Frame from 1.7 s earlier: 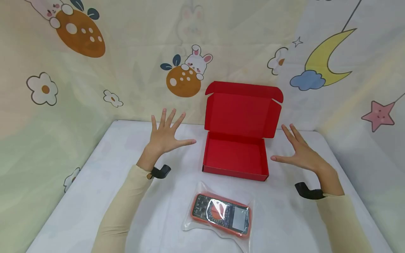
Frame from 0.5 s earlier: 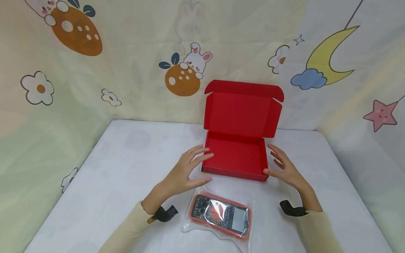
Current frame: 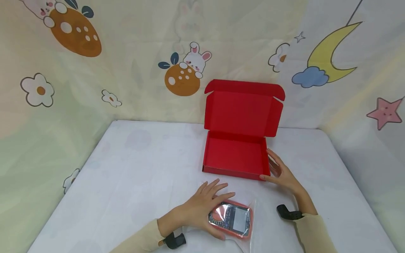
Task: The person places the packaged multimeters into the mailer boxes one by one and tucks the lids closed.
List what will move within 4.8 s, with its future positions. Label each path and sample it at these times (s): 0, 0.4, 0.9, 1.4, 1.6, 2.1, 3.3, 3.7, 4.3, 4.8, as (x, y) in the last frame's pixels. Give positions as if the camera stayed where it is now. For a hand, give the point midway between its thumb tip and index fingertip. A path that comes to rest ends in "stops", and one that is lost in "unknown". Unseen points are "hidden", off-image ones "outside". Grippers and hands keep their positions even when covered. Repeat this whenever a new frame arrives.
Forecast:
orange multimeter in plastic bag: (221, 214) (223, 216) (224, 214) (225, 204) (225, 196) (222, 175) (224, 146) (228, 150) (235, 152) (239, 153)
left hand: (231, 217) (236, 223) (237, 223) (237, 211) (238, 202) (234, 175) (232, 149) (237, 153) (245, 157) (249, 158)

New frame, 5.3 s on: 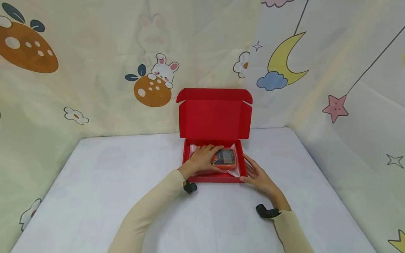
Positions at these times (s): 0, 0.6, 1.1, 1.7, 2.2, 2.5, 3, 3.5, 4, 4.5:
red cardboard mailer box: (214, 142) (214, 142) (214, 142) (214, 143) (214, 144) (214, 145) (214, 146) (214, 148) (214, 151) (214, 153)
left hand: (224, 159) (222, 159) (211, 144) (186, 127) (190, 131) (188, 134) (186, 140) (185, 144) (183, 148) (175, 141)
right hand: (243, 166) (243, 166) (248, 156) (251, 130) (246, 132) (247, 134) (246, 138) (247, 144) (248, 150) (261, 140)

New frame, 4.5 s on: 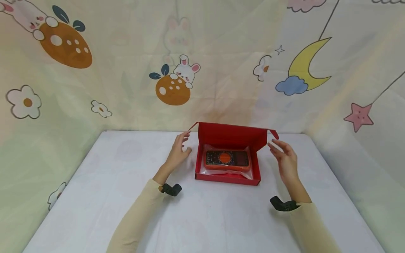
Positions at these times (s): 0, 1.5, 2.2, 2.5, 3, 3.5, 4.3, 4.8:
red cardboard mailer box: (229, 153) (228, 158) (228, 159) (228, 159) (228, 159) (228, 160) (228, 161) (228, 163)
left hand: (191, 139) (200, 134) (199, 147) (199, 151) (199, 158) (199, 165) (197, 178) (198, 184)
right hand: (277, 144) (273, 142) (273, 155) (272, 159) (271, 164) (269, 173) (267, 185) (265, 191)

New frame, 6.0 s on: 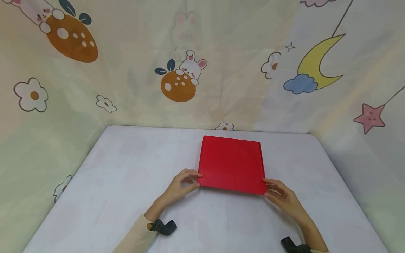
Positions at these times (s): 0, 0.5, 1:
left hand: (200, 182) (203, 175) (204, 174)
right hand: (267, 190) (263, 185) (262, 182)

